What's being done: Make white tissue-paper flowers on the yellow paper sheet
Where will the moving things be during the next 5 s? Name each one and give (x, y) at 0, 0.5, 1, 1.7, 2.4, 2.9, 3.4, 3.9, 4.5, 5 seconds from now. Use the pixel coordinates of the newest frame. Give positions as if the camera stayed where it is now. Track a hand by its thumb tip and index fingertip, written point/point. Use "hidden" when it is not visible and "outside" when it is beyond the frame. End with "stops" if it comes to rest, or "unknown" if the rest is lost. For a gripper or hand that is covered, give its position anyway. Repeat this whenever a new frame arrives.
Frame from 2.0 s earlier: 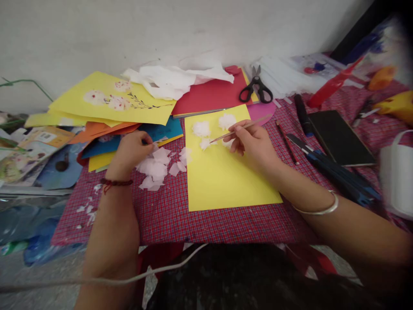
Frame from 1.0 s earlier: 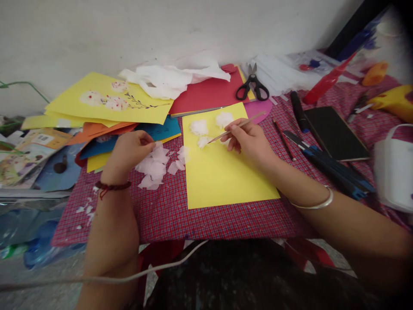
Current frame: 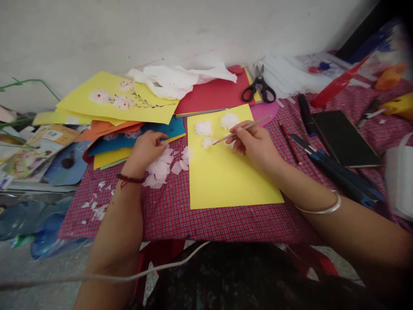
thin metal tweezers: (237, 133) (239, 131) (240, 131) (249, 126) (237, 131) (234, 133) (234, 134) (237, 133) (241, 135) (238, 137)
small white tissue piece: hidden (161, 138) (182, 140) (216, 141) (195, 136) (197, 136) (198, 137) (200, 139) (214, 149) (214, 148)
left hand: (166, 144)/(168, 140) (163, 136)/(158, 136) (180, 139)/(174, 137) (209, 137)/(207, 137) (192, 134)/(190, 134) (194, 134)/(192, 136) (195, 134)/(193, 136) (197, 136)/(193, 137) (212, 146)/(208, 149) (211, 145)/(209, 148)
right hand: (233, 124)/(233, 132) (236, 124)/(234, 131) (238, 122)/(238, 128) (246, 120)/(247, 124) (229, 129)/(229, 134) (226, 131)/(225, 136) (227, 130)/(227, 136) (231, 128)/(232, 133) (234, 128)/(234, 135) (229, 135)/(228, 140)

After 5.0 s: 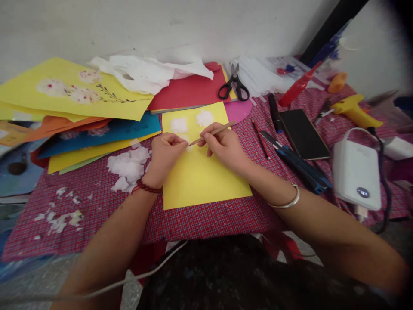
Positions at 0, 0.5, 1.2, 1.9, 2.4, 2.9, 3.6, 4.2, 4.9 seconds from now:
thin metal tweezers: (211, 134) (209, 137) (210, 135) (205, 135) (204, 132) (206, 136) (196, 146) (205, 134) (202, 138)
small white tissue piece: hidden hidden (161, 156) (160, 150) (180, 146) (181, 144) (180, 141) hidden hidden
small white tissue piece: hidden hidden hidden hidden hidden hidden hidden (159, 150) (161, 138)
left hand: (187, 143)/(184, 146) (172, 137)/(168, 133) (159, 149)/(160, 147) (157, 155)/(158, 159) (178, 150)/(176, 149) (180, 144)/(177, 146) (172, 132)/(172, 141) (150, 152)/(155, 150) (162, 141)/(160, 142)
right hand: (202, 132)/(202, 138) (200, 137)/(199, 141) (204, 129)/(206, 136) (194, 135)/(194, 138) (194, 131)/(195, 135) (194, 134)/(195, 138) (190, 148)/(186, 148) (195, 130)/(200, 136) (191, 136)/(193, 139)

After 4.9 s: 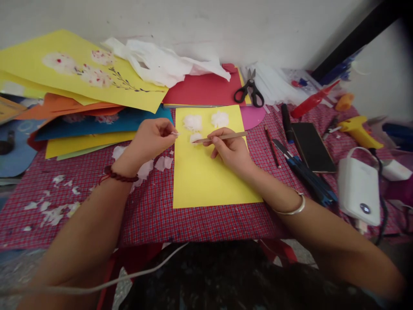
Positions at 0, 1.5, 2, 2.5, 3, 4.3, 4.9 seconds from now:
thin metal tweezers: (220, 139) (213, 146) (223, 138) (231, 133) (222, 133) (223, 135) (213, 147)
small white tissue piece: (176, 133) (196, 140) hidden hidden hidden hidden hidden
small white tissue piece: hidden hidden (167, 163) (171, 156) (183, 143) (198, 142) (197, 140)
left hand: (177, 137)/(174, 138) (183, 145)/(185, 142) (164, 161)/(168, 157) (166, 160)/(162, 164) (181, 142)/(177, 142) (196, 140)/(193, 144) (177, 137)/(178, 135)
right hand: (210, 136)/(210, 139) (207, 146)/(202, 147) (212, 135)/(211, 140) (224, 124)/(223, 134) (216, 125)/(218, 133) (213, 133)/(212, 138) (209, 144)/(206, 146)

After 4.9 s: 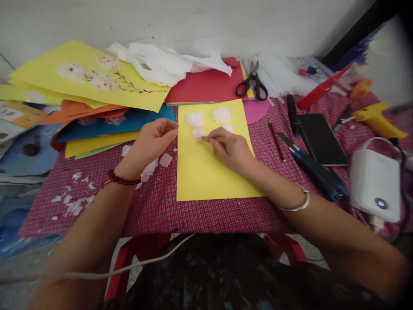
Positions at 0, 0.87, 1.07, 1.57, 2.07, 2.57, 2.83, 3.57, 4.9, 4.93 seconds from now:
thin metal tweezers: (214, 142) (223, 129) (222, 127) (223, 129) (224, 128) (224, 128) (224, 127) (216, 142) (224, 133) (224, 133)
small white tissue piece: (166, 159) (181, 127) (188, 133) (205, 152) (205, 152) (195, 141) (196, 141) (198, 137) hidden hidden
left hand: (179, 134)/(179, 132) (183, 128)/(182, 122) (188, 134)/(185, 134) (193, 140)/(195, 133) (197, 155)/(199, 159) (187, 142)/(186, 145) (190, 139)/(189, 142) (183, 134)/(186, 136) (158, 151)/(159, 147) (159, 150)/(159, 147)
right hand: (209, 140)/(207, 141) (215, 125)/(215, 132) (215, 123)/(215, 129) (216, 122)/(217, 129) (217, 121)/(216, 129) (217, 122)/(215, 127) (218, 120)/(216, 126) (208, 142)/(202, 142) (214, 127)/(216, 134) (215, 127)/(216, 134)

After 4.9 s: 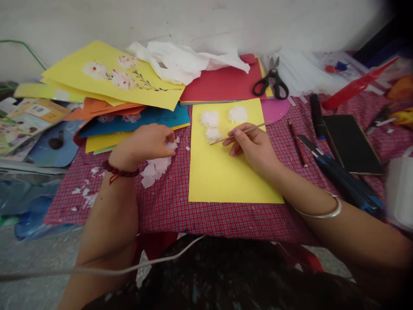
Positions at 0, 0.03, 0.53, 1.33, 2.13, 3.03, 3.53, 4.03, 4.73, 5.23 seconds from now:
small white tissue piece: hidden hidden hidden hidden hidden hidden hidden hidden (174, 135) (206, 151)
left hand: (172, 150)/(172, 145) (172, 149)/(172, 146) (167, 138)/(166, 140) (169, 137)/(167, 139) (169, 147)/(169, 141) (178, 135)/(172, 137) (176, 145)/(173, 141) (170, 134)/(165, 136) (174, 134)/(171, 136) (208, 149)/(201, 148)
right hand: (232, 127)/(232, 135) (232, 127)/(232, 135) (239, 121)/(238, 131) (238, 124)/(237, 133) (231, 122)/(233, 128) (236, 121)/(235, 128) (235, 121)/(235, 128) (235, 119)/(236, 127) stops

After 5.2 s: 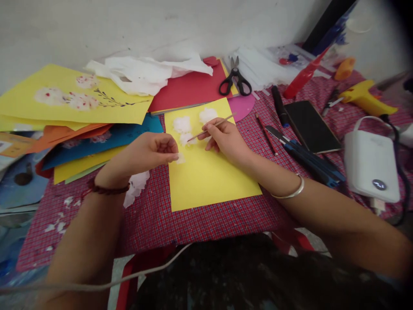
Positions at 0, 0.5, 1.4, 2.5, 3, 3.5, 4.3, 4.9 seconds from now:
thin metal tweezers: (210, 129) (216, 127) (198, 151) (211, 138) (210, 139) (216, 133) (215, 135) (202, 154)
small white tissue piece: (180, 159) (188, 144) (188, 141) hidden hidden hidden hidden hidden
small white tissue piece: hidden hidden hidden hidden (130, 157) (174, 139) (188, 150) (187, 145)
left hand: (180, 157)/(174, 158) (186, 144)/(184, 146) (184, 144)/(183, 141) (143, 168)/(144, 160) (128, 158)/(125, 163) (172, 134)/(169, 133) (188, 142)/(193, 143) (176, 138)/(180, 137)
right hand: (202, 121)/(205, 128) (207, 117)/(208, 127) (194, 154)/(193, 155) (204, 132)/(206, 140) (203, 132)/(206, 140) (211, 124)/(212, 132) (204, 133)/(205, 139) (199, 155)/(196, 157)

